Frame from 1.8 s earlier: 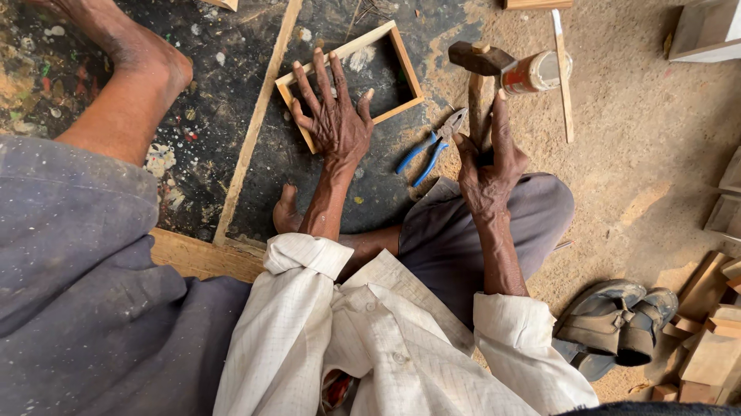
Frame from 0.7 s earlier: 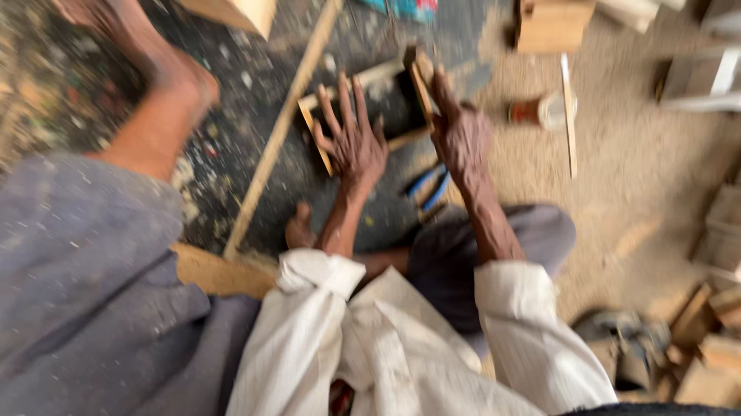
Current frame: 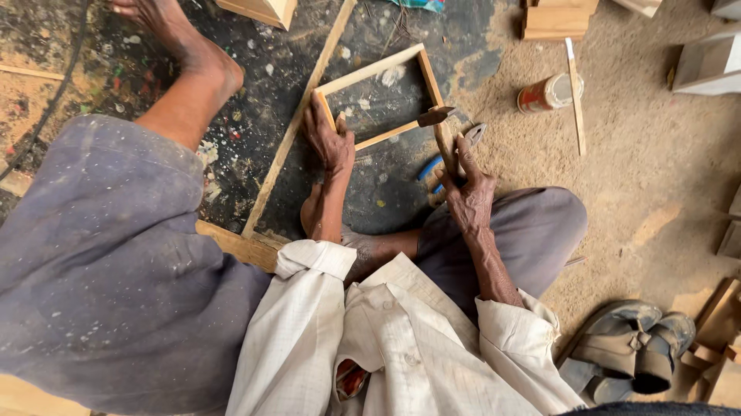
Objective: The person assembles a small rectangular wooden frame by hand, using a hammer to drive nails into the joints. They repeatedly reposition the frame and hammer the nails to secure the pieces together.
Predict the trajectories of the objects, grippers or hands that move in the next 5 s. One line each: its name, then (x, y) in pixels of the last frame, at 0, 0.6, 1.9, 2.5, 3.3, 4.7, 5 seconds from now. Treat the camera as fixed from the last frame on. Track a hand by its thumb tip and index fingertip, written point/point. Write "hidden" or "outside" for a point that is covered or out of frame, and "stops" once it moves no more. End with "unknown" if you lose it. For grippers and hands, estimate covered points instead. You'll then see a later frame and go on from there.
hammer with wooden handle: (442, 133) (464, 98) (457, 113) (461, 103) (347, 75) (483, 109) (484, 110)
left hand: (342, 107)/(310, 78) (409, 102)/(386, 62) (387, 111)/(390, 71) (393, 106)/(391, 62) (416, 116)/(406, 90) (357, 132)/(318, 90) (360, 140)/(326, 94)
right hand: (443, 174)/(462, 137) (459, 141)/(485, 104) (446, 147)/(467, 124) (444, 142)/(472, 112) (381, 101)/(368, 75) (466, 155)/(490, 117) (450, 152)/(446, 130)

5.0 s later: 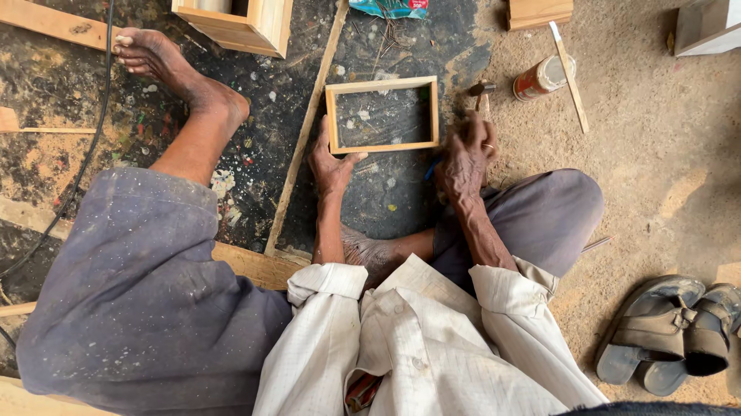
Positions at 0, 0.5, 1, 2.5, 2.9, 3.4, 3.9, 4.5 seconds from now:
hammer with wooden handle: (482, 105) (460, 111) (460, 111) (460, 111) (460, 111) (491, 99) (426, 114) (419, 92)
left hand: (366, 152)/(327, 113) (349, 131)/(322, 103) (342, 141)/(325, 120) (336, 151)/(325, 115) (347, 109)/(338, 102) (386, 116)/(367, 80) (398, 112)/(374, 78) (407, 110)/(381, 76)
right hand: (456, 151)/(448, 130) (434, 130)/(444, 109) (431, 142)/(438, 125) (430, 139)/(441, 104) (438, 137)/(441, 115) (493, 117)/(500, 110) (448, 146)/(455, 100) (442, 125)/(441, 86)

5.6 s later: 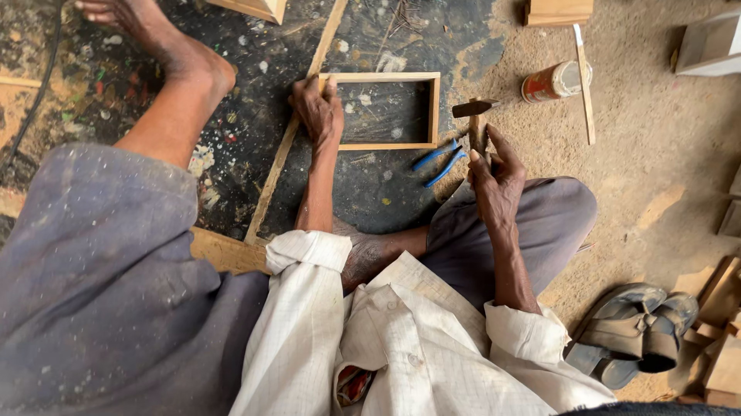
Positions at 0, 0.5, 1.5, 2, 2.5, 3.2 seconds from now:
small rectangular wooden frame: (379, 111) (384, 105) (384, 95) (384, 94) (379, 92) (385, 91)
hammer with wooden handle: (476, 125) (478, 119) (468, 80) (461, 61) (489, 106) (500, 101)
left hand: (335, 73)/(321, 71) (406, 101)/(379, 65) (394, 97)/(387, 59) (394, 92)/(386, 54) (382, 91)/(381, 46) (391, 91)/(390, 76)
right hand: (474, 154)/(492, 126) (472, 148)/(492, 121) (466, 112)/(479, 87) (466, 95)/(467, 68) (484, 130)/(500, 106) (493, 132)/(515, 107)

